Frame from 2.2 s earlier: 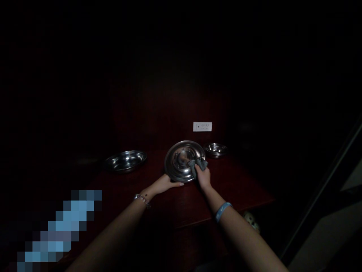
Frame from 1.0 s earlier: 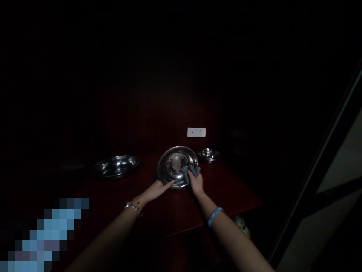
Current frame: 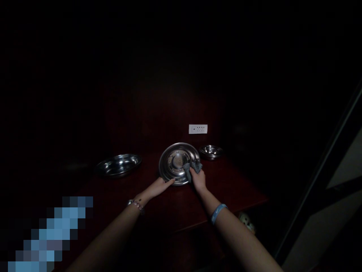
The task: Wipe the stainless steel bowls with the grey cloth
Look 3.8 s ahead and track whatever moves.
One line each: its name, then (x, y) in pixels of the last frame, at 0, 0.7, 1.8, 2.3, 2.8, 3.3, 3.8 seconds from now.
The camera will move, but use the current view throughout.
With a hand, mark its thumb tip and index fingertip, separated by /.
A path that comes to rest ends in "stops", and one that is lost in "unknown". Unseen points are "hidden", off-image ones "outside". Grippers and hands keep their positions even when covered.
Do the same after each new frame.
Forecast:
stainless steel bowl: (179, 163) (179, 163) (179, 163) (179, 163) (179, 162) (172, 165) (177, 169)
grey cloth: (192, 168) (191, 168) (192, 169) (192, 168) (192, 168) (200, 163) (189, 165)
left hand: (176, 179)/(178, 172) (177, 179)/(178, 172) (177, 179)/(177, 171) (178, 180)/(178, 171) (171, 169)/(175, 168) (161, 168)/(165, 170) (162, 164)/(169, 171)
right hand: (191, 168)/(191, 166) (190, 168)/(190, 167) (190, 168)/(191, 166) (190, 169)/(190, 167) (190, 168)/(190, 167) (200, 164)/(205, 161) (190, 170)/(193, 162)

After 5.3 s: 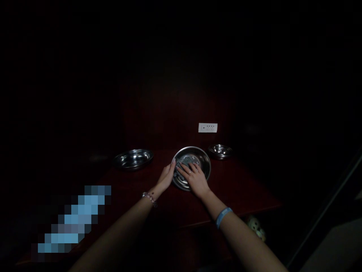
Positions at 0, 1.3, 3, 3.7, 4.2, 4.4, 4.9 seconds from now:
stainless steel bowl: (191, 168) (187, 164) (178, 153) (179, 156) (183, 159) (183, 158) (174, 154)
grey cloth: (188, 164) (195, 160) (193, 159) (205, 158) (207, 159) (206, 162) (204, 160)
left hand: (176, 161)/(182, 165) (169, 160)/(174, 168) (159, 158)/(166, 157) (157, 157)/(164, 153) (161, 157)/(168, 154) (160, 157)/(167, 153) (154, 157)/(160, 154)
right hand: (186, 176)/(176, 169) (189, 173)/(190, 161) (193, 173)/(192, 164) (202, 168)/(204, 159) (209, 162)/(207, 162) (210, 161)/(204, 161) (212, 161)/(207, 160)

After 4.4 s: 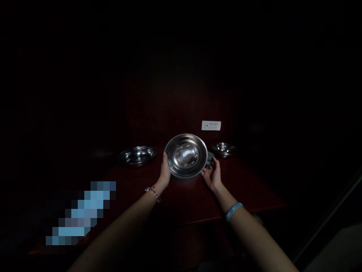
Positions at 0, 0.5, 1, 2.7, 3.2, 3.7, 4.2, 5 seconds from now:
stainless steel bowl: (186, 156) (178, 151) (178, 151) (178, 152) (180, 153) (185, 154) (191, 155) (197, 153)
grey cloth: (210, 159) (208, 158) hidden (194, 176) (204, 167) (201, 160) stops
left hand: (164, 153)/(171, 150) (158, 154)/(163, 151) stops

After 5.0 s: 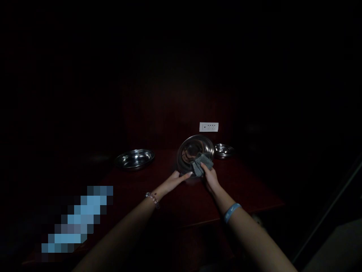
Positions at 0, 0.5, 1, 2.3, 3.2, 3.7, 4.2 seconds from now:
stainless steel bowl: (195, 155) (191, 160) (192, 158) (190, 162) (196, 155) (202, 152) (191, 159)
left hand: (191, 172)/(192, 165) (190, 174)/(191, 170) (185, 171)/(189, 173) (193, 178)/(193, 168) (179, 161)/(181, 161) (190, 172)/(187, 162) (190, 174)/(192, 167)

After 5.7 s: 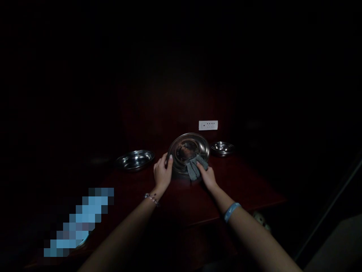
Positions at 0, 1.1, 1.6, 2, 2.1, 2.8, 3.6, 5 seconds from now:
grey cloth: (196, 166) (190, 171) (198, 167) (199, 167) (199, 168) (199, 169) (201, 168) (202, 164)
left hand: (171, 158)/(172, 156) (175, 163)/(178, 164) (171, 162)/(174, 164) (174, 162)/(176, 165) (174, 162)/(177, 165) (174, 163)/(177, 164) (174, 160)/(178, 162) (186, 169)/(187, 165)
right hand: (197, 163)/(196, 163) (192, 168)/(189, 170) (200, 164)/(199, 166) unknown

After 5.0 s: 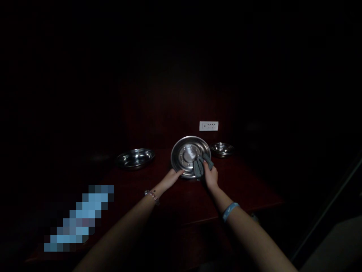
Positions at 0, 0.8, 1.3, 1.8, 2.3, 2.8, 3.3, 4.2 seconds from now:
stainless steel bowl: (191, 157) (189, 156) (190, 156) (188, 159) (186, 165) (189, 160) (191, 158) (190, 156)
left hand: (186, 168)/(187, 165) (176, 158)/(177, 156) (187, 170)/(185, 159) (178, 163)/(178, 158) (171, 162)/(174, 162) (175, 159)/(176, 153) (186, 173)/(182, 159) (176, 161)/(173, 153)

